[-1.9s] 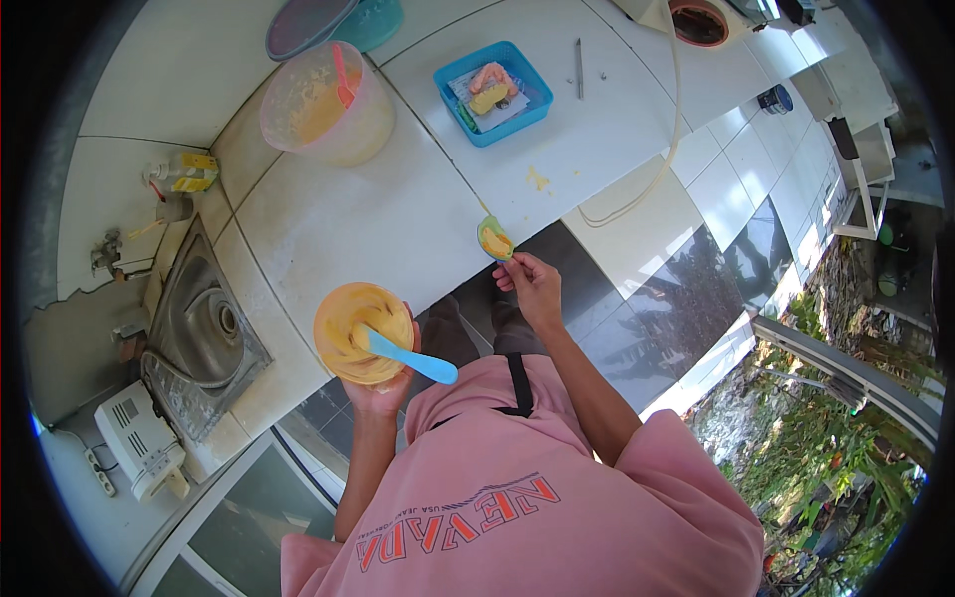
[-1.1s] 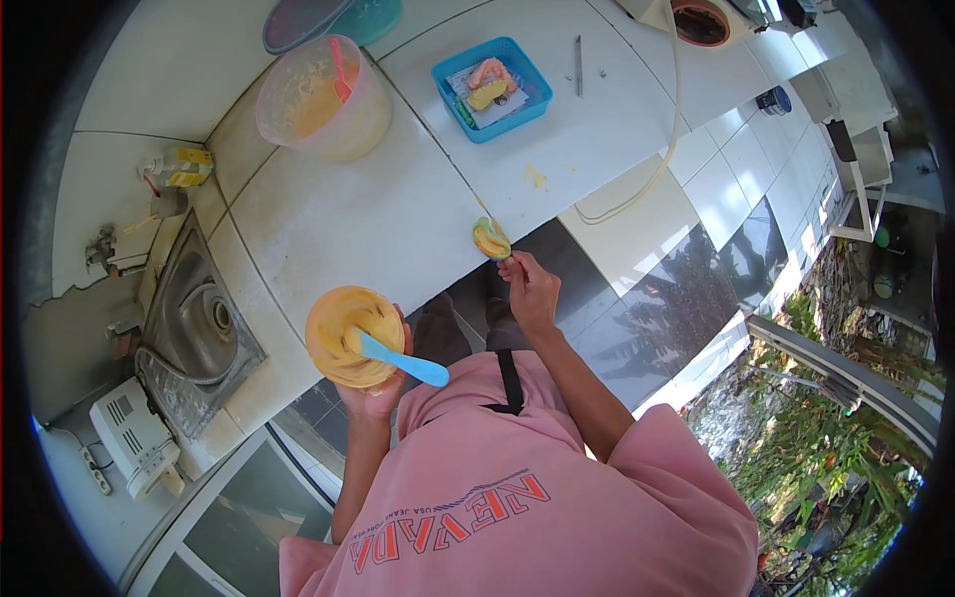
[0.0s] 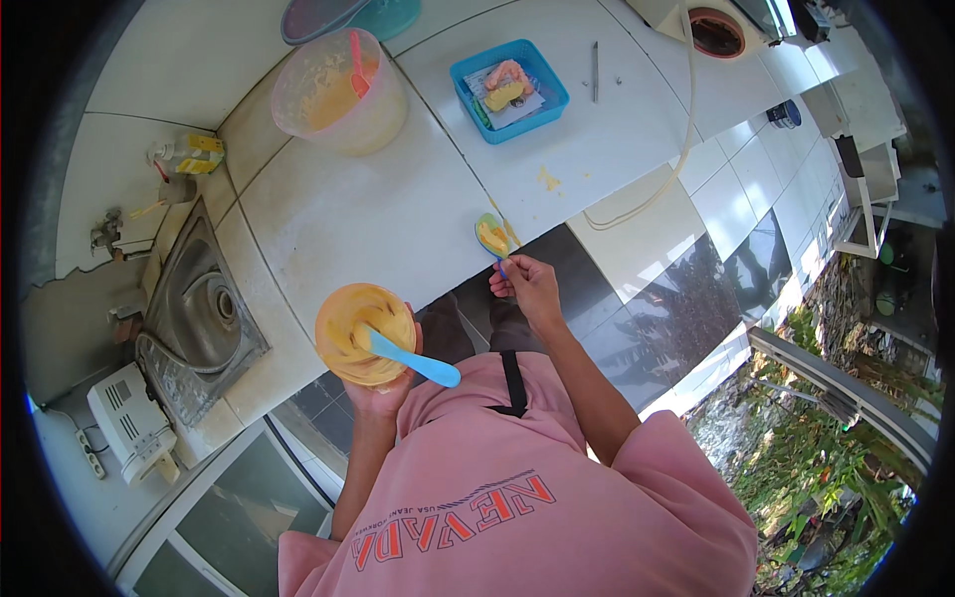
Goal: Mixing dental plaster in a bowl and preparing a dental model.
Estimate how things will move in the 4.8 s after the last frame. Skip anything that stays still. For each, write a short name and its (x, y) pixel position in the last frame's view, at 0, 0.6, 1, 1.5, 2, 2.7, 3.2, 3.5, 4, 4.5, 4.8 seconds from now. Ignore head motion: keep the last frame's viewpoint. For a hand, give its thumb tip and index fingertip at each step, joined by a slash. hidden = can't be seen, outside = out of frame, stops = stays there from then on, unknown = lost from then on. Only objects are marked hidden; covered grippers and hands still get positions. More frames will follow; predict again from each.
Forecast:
orange mixing bowl: hidden hidden (364, 337) (371, 331) (423, 294) (435, 263) (419, 268) (418, 279) (415, 286) (416, 286) (409, 289)
light blue spatula: (407, 357) (407, 357) (407, 357) (407, 357) (429, 317) (431, 307) (527, 256) (510, 259) (504, 258) (467, 285) (392, 343)
right hand: (504, 260)/(494, 269) (504, 266)/(497, 275) (522, 264)/(519, 265) (509, 261)/(503, 274) (470, 334)/(482, 322) (511, 318)/(485, 298) (561, 279)/(560, 267) (552, 279)/(551, 263) (550, 281)/(545, 261) (532, 307)/(529, 286) (509, 309)/(507, 300)

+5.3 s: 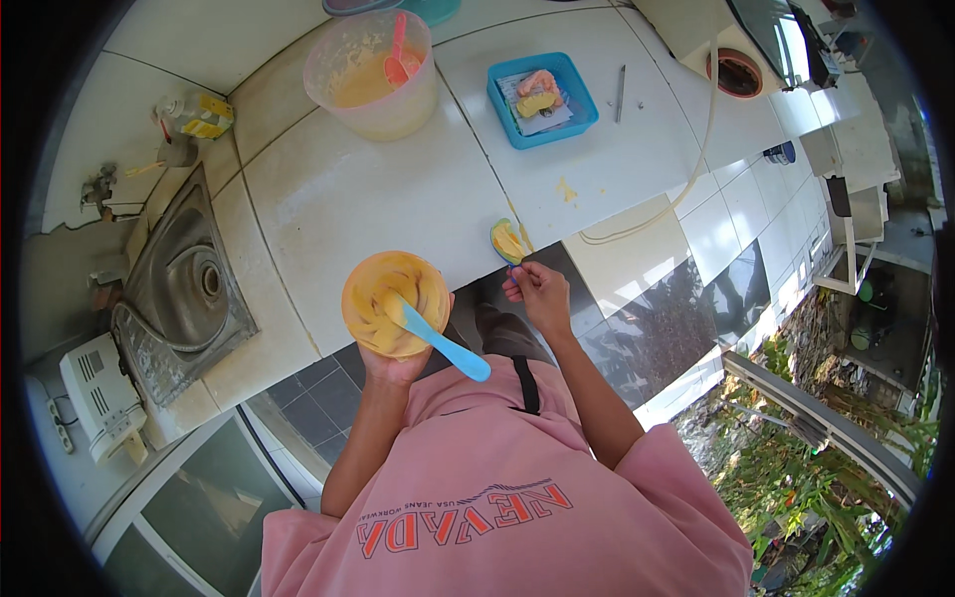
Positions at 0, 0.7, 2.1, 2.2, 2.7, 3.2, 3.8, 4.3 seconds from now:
orange mixing bowl: (395, 303) (389, 312) (416, 253) (414, 261) (391, 239) (394, 238) (393, 215) (395, 248)
light blue spatula: (436, 337) (436, 337) (430, 285) (420, 259) (417, 248) (420, 316) (468, 301) (451, 253)
left hand: (361, 288)/(404, 263) (357, 298)/(396, 274) (352, 224)/(407, 204) (343, 226)/(397, 205) (315, 219)/(362, 171) (319, 239)/(359, 201) (333, 223)/(366, 176) (322, 228)/(367, 178)
right hand: (515, 268)/(508, 272) (507, 269)/(502, 272) (523, 259)/(476, 237) (521, 257)/(473, 232) (508, 253)/(494, 224) (478, 333)/(450, 319) (521, 320)/(509, 285) (548, 251)/(529, 231)

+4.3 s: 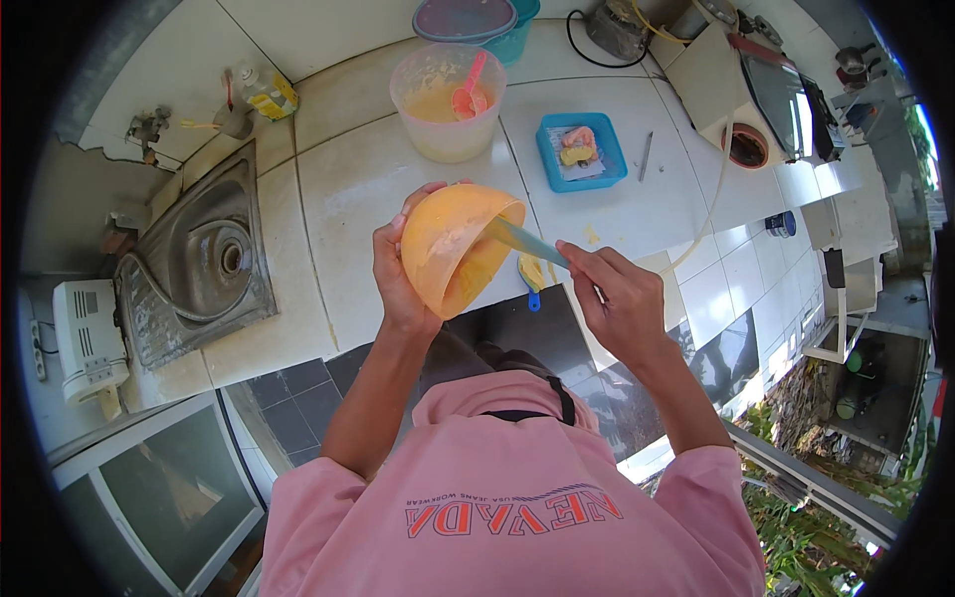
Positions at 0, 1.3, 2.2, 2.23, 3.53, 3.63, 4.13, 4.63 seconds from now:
orange mixing bowl: (457, 245) (420, 284) (428, 260) (430, 263) (468, 206) (467, 197) (464, 201) (465, 170)
light blue spatula: (530, 243) (554, 285) (485, 264) (484, 261) (530, 186) (521, 186) (445, 269) (501, 233)
left hand: (397, 212)/(443, 181) (371, 271)/(398, 246) (385, 255)/(430, 238) (386, 252)/(433, 235) (399, 172)/(452, 151) (398, 163)/(452, 129) (399, 170)/(437, 125) (396, 162)/(440, 121)
right hand: (583, 272)/(570, 252) (574, 315)/(570, 293) (543, 297)/(521, 267) (543, 295)/(519, 264) (581, 255)/(575, 203) (578, 251)/(575, 208) (480, 298)/(453, 293) (542, 277)/(541, 234)

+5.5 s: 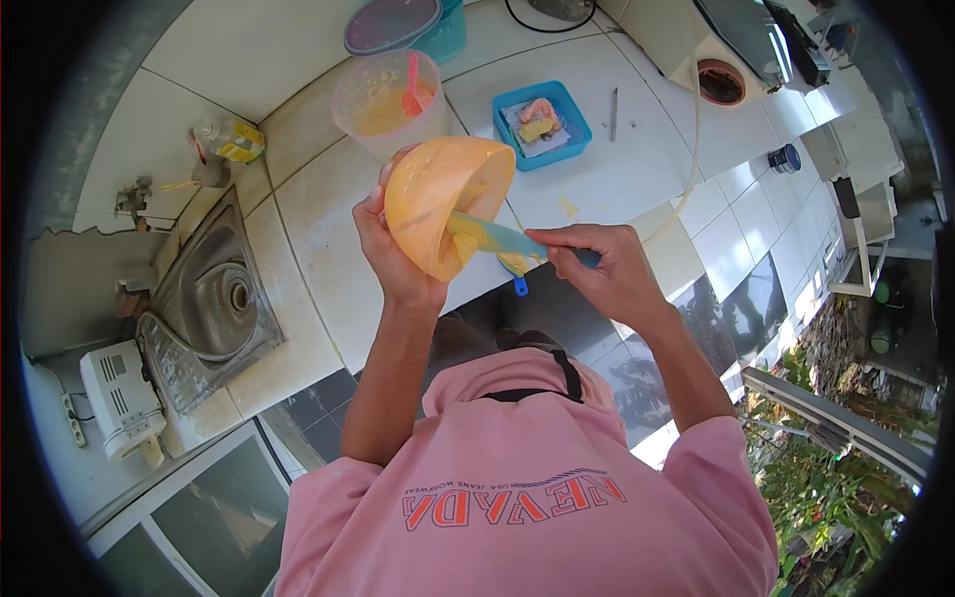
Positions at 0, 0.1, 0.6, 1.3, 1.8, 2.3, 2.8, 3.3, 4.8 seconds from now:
orange mixing bowl: (446, 201) (450, 198) (375, 247) (362, 274) (363, 279) (362, 282) (361, 284) (360, 287) hidden
light blue spatula: (510, 240) (515, 268) (556, 278) (572, 261) (573, 275) (565, 280) (565, 282) (568, 276) (570, 257)
left hand: (374, 187)/(415, 148) (382, 189)/(413, 153) (325, 255)/(341, 223) (317, 283)/(331, 252) (319, 288)/(333, 260) (320, 291)/(334, 265) stops
right hand: (558, 249)/(538, 224) (555, 272)/(535, 256) (567, 300)/(565, 281) (581, 278)/(579, 265) (583, 291)/(581, 280) (582, 299)/(580, 287) (583, 303)/(581, 291) (580, 295)/(577, 283) (569, 270)/(565, 258)

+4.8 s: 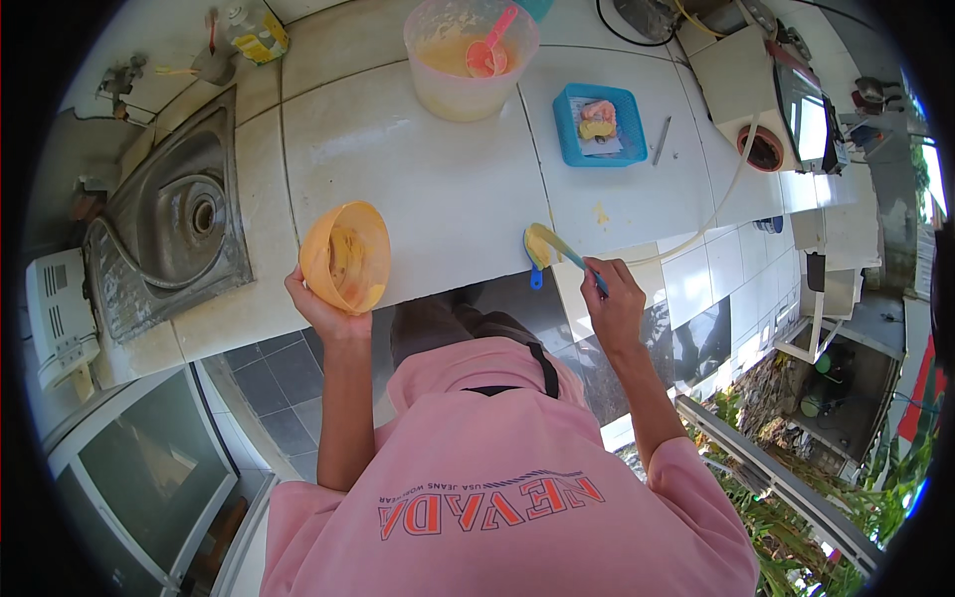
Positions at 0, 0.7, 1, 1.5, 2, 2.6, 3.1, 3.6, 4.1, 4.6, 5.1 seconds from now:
orange mixing bowl: hidden (360, 256) (335, 237) (193, 184) (190, 219) stops
light blue spatula: (571, 255) (561, 243) (196, 181) (196, 181) (196, 181) (196, 181) (196, 181) (196, 181) (220, 182) (228, 177) (240, 163)
round purple lid: outside outside outside outside (477, 31) (490, 53) (470, 38) (420, 18) stops
right hand: (590, 274)/(590, 262) (586, 261)/(582, 249) (453, 156)/(467, 114) outside (489, 93)/(467, 49) (531, 0)/(549, 13) outside (253, 116)/(255, 110) (228, 176)/(230, 168) (225, 186)/(226, 174) (227, 178)/(233, 173)

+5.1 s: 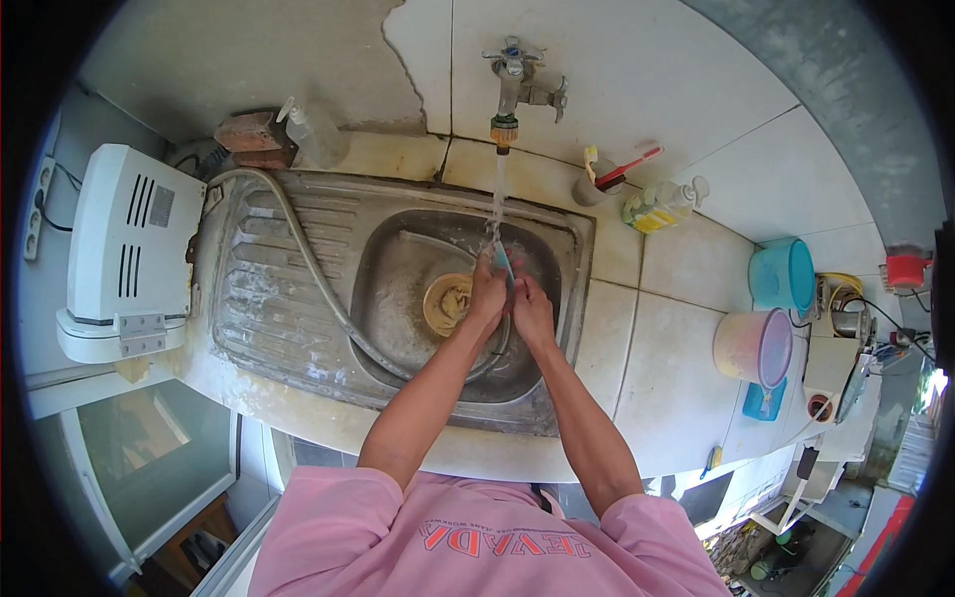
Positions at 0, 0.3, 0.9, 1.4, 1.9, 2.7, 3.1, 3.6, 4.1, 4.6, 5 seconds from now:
orange mixing bowl: (452, 303) (452, 303) (452, 303) (461, 306) (467, 271) (478, 285) (475, 276) (464, 284) (462, 284) (477, 293) (468, 277)
light blue spatula: (503, 264) (508, 274) (519, 277) (614, 148) stops
left hand: (497, 259)/(503, 249) (500, 257)/(501, 245) (484, 242)/(491, 238) (449, 240)/(453, 232) (472, 293)/(469, 263) (454, 263)/(479, 263) (447, 258)/(477, 258) (445, 264)/(470, 263) (433, 261)/(463, 263) (465, 263)/(466, 250) (437, 265)/(467, 262)
right hand: (511, 289)/(513, 284) (518, 287)/(523, 283) (520, 282)/(519, 284) (640, 172)/(660, 154) (465, 285)/(464, 275) (490, 320)/(470, 298) (462, 310)/(460, 288) (473, 321)/(456, 305) (459, 325)/(440, 297) (486, 256)/(475, 265) (470, 328)/(451, 308)

